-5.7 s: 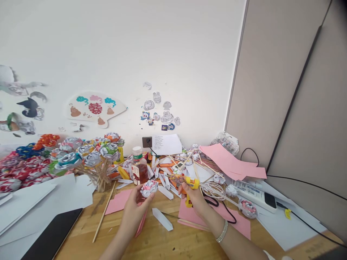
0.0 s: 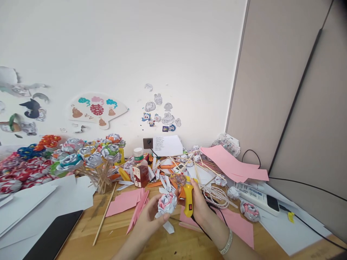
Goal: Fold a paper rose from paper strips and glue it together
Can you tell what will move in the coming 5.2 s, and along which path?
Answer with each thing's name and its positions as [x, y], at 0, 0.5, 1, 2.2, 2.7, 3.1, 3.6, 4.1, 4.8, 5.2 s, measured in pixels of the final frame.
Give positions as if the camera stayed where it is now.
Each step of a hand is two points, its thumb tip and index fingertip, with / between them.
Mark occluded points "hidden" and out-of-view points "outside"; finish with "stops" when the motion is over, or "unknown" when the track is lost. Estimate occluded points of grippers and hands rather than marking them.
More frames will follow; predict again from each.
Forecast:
pink and white paper rose: hidden [164, 198] [160, 196] [165, 202] [169, 210] hidden hidden hidden hidden hidden
yellow hot glue gun: [185, 188] [191, 184] [186, 186] [191, 181] [186, 187] [181, 191] [184, 190] [184, 189] [181, 192] [180, 194]
right hand: [190, 177]/[181, 189] [184, 183]/[190, 195] [178, 194]/[179, 191] [189, 182]/[186, 185] unknown

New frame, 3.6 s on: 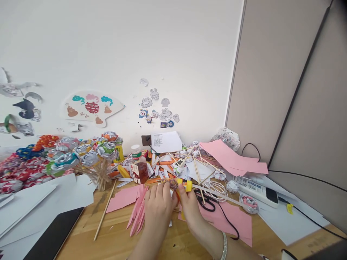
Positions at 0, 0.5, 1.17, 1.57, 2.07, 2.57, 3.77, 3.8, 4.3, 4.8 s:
yellow hot glue gun: [182, 186] [181, 185] [178, 188] [177, 190] [183, 186] [180, 190] [173, 199] [173, 199] [175, 196] [185, 183]
left hand: [171, 189]/[170, 186] [173, 189]/[172, 189] [170, 194]/[168, 195] [173, 193]/[162, 192] [174, 189]/[175, 187] [177, 191]/[178, 193] [168, 185]/[174, 185] [168, 185]/[174, 186] [168, 186]/[175, 185] [189, 201]/[189, 202]
right hand: [179, 182]/[175, 184] [179, 184]/[176, 185] [176, 191]/[176, 189] [175, 194]/[177, 191] [191, 175]/[184, 200] [187, 180]/[176, 200] [176, 191]/[171, 188] [176, 191]/[171, 188] [173, 192]/[172, 189] [192, 176]/[176, 184]

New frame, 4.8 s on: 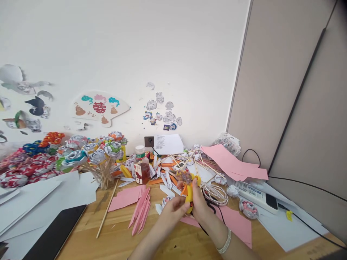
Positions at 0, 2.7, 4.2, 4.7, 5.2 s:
yellow hot glue gun: [188, 185] [182, 187] [182, 188] [183, 188] [181, 190]
left hand: [192, 202]/[191, 204] [183, 197]/[184, 204] [185, 198]/[186, 194] unknown
right hand: [195, 178]/[178, 185] [174, 194]/[174, 193] [175, 193]/[175, 192] [178, 190]/[171, 198] [172, 197]/[172, 197]

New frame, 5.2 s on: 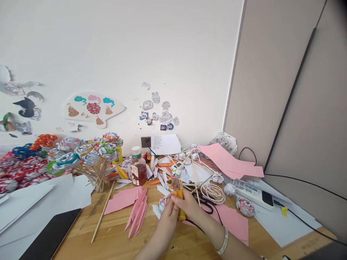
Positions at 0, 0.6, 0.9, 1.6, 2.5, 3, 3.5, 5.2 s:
pink and white paper rose: [163, 204] [163, 204] [163, 204] [163, 204] [166, 206] [128, 198] [129, 200] [130, 202]
yellow hot glue gun: [178, 191] [178, 191] [179, 190] [181, 193] [190, 183] [188, 186] [181, 188] [169, 190]
left hand: [179, 199]/[182, 195] [182, 200]/[183, 195] [181, 197]/[186, 193] [186, 200]/[189, 199] [166, 212]/[166, 192] [130, 199]/[128, 187] [130, 203]/[126, 189] [135, 199]/[130, 191]
right hand: [169, 198]/[169, 197] [170, 200]/[169, 200] [171, 194]/[170, 198] [174, 199]/[169, 198] [181, 180]/[186, 187] [179, 186]/[185, 191] [174, 193]/[178, 192] [164, 198]/[166, 190]

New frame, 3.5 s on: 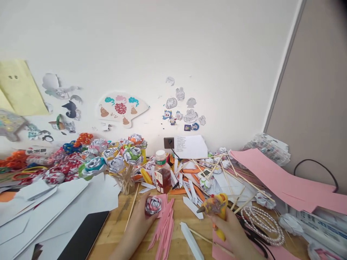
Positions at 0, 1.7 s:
yellow hot glue gun: [216, 207] [199, 205]
right hand: [208, 214]/[212, 212] [194, 215]/[195, 203]

